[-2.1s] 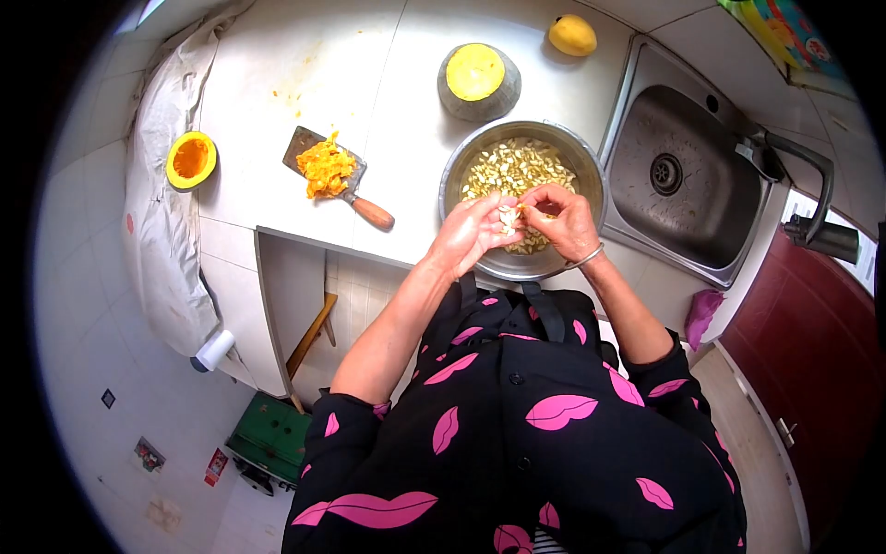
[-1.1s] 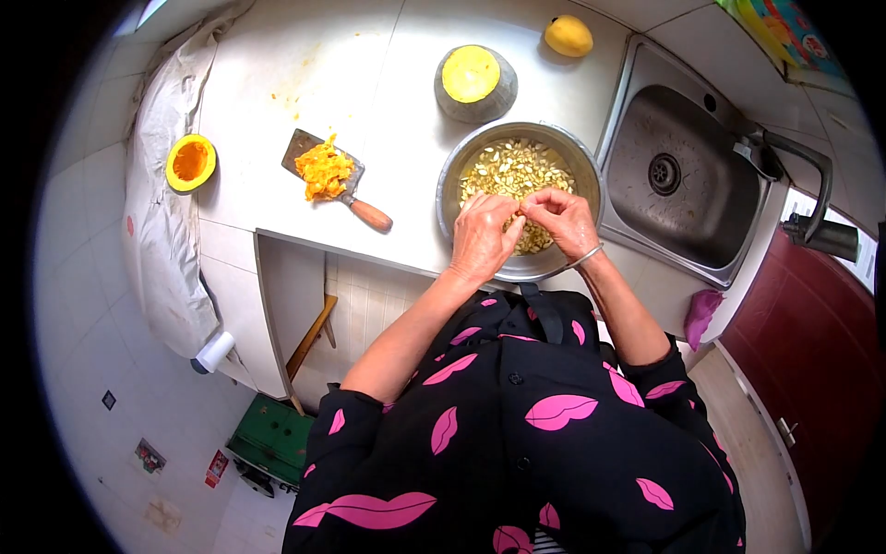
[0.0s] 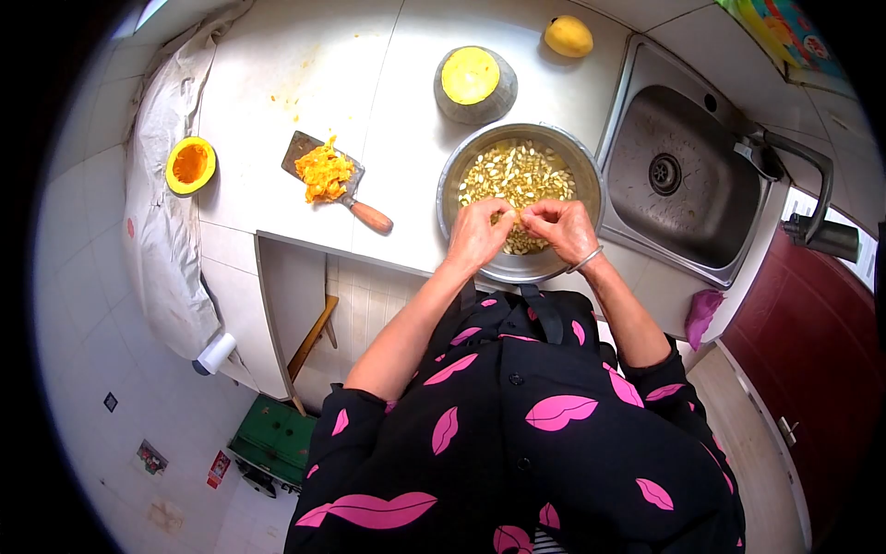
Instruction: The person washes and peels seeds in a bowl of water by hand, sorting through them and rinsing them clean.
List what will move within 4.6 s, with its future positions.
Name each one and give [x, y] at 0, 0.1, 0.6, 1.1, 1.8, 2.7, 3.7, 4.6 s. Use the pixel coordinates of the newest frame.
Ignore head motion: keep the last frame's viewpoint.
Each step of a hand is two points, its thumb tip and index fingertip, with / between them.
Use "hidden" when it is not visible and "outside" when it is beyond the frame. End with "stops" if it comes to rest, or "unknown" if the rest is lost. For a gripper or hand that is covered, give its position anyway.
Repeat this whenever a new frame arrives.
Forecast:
left hand: [508, 217]/[510, 211] [499, 216]/[506, 202] [499, 233]/[505, 224] [488, 224]/[490, 199] [490, 207]/[503, 175] [468, 220]/[476, 201] [523, 241]/[525, 227] [323, 179]/[323, 170]
right hand: [526, 218]/[525, 217] [533, 216]/[531, 216] [493, 184]/[492, 184] [333, 195]/[314, 178] [511, 193]/[510, 181] [513, 242]/[514, 233] [544, 214]/[503, 220] [551, 230]/[553, 214]

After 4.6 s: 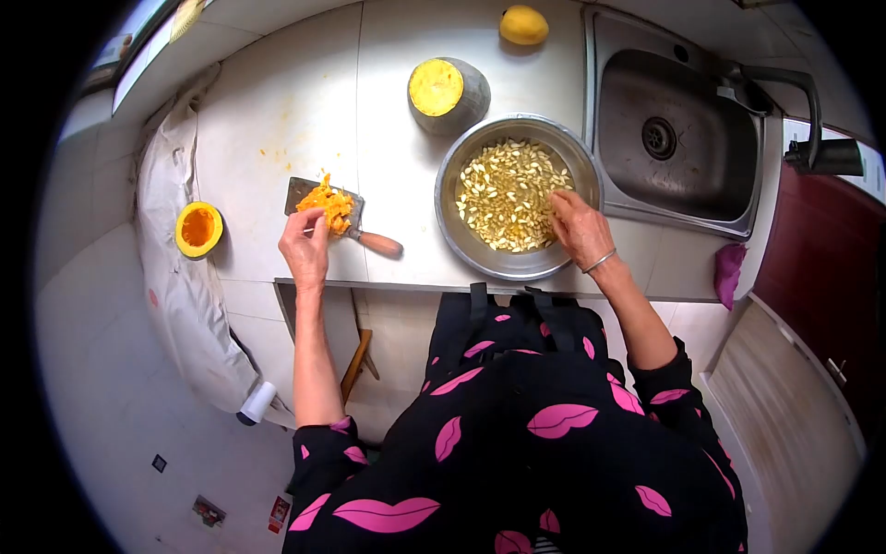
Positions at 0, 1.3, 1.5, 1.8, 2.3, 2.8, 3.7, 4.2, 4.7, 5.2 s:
left hand: [322, 217]/[321, 209] [509, 236]/[510, 224] [501, 220]/[501, 215] [448, 201]/[450, 194] [307, 215]/[307, 201] [344, 205]/[342, 185] [446, 216]/[446, 200] [446, 213]/[448, 198] [489, 231]/[490, 217] [485, 219]/[485, 214]
right hand: [552, 218]/[550, 203] [534, 205]/[503, 213] [533, 207]/[507, 211] [528, 226]/[523, 208] [493, 208]/[488, 163] [517, 211]/[497, 198] [498, 232]/[494, 204] [510, 187]/[491, 189] [520, 180]/[493, 178] [513, 217]/[502, 207]

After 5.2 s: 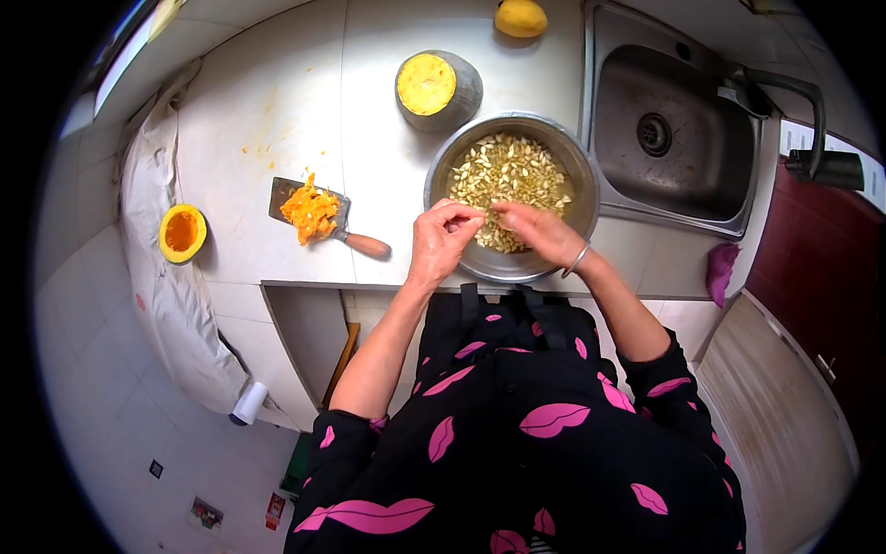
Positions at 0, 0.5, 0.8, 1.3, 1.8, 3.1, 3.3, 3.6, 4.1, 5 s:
left hand: [479, 222]/[479, 217] [471, 214]/[472, 209] [463, 216]/[464, 210] [478, 233]/[480, 228] [488, 235]/[483, 229] [320, 212]/[318, 207] [364, 215]/[363, 208] [475, 227]/[477, 217] [491, 229]/[489, 220] [294, 220]/[295, 206]
right hand: [509, 221]/[496, 209] [534, 198]/[532, 175] [526, 200]/[524, 193] [510, 236]/[498, 231] [510, 245]/[485, 228] [498, 208]/[478, 198] [509, 206]/[491, 196] [506, 213]/[491, 195] [504, 220]/[488, 205] [536, 218]/[526, 200]

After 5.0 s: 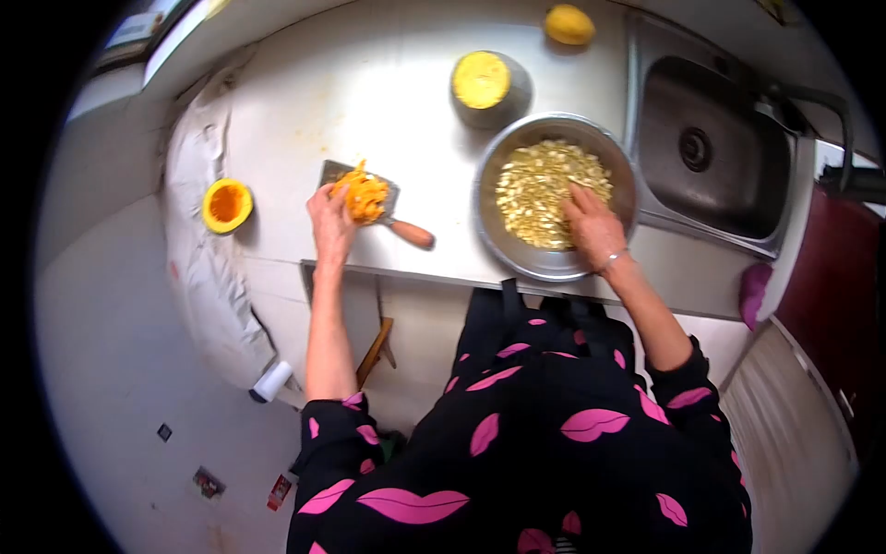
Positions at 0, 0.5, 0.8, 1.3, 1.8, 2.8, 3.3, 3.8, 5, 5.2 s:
steel bowl: [555, 198] [555, 198] [556, 197] [596, 192] [713, 187] [736, 171] [737, 174] [730, 176] [726, 181] [729, 184]
pumpkin seeds: [551, 194] [551, 194] [553, 192] [644, 207] [791, 220] [810, 197] [812, 199] [807, 201] stops
left hand: [342, 201]/[344, 187] [397, 206]/[388, 174] [494, 227]/[493, 199] [538, 246]/[537, 223] [661, 235]/[655, 211] [689, 203]/[682, 182] [692, 206]/[686, 183] [681, 208]/[677, 183] [681, 221]/[670, 187] [684, 223]/[674, 188]
right hand: [578, 219]/[569, 201] [573, 219]/[568, 209] [598, 211]/[594, 195] [669, 205]/[666, 186] [749, 171]/[746, 157] [757, 159]/[758, 144] [753, 160]/[755, 149] [749, 160]/[752, 148] [735, 159]/[736, 145] [736, 161]/[736, 146]

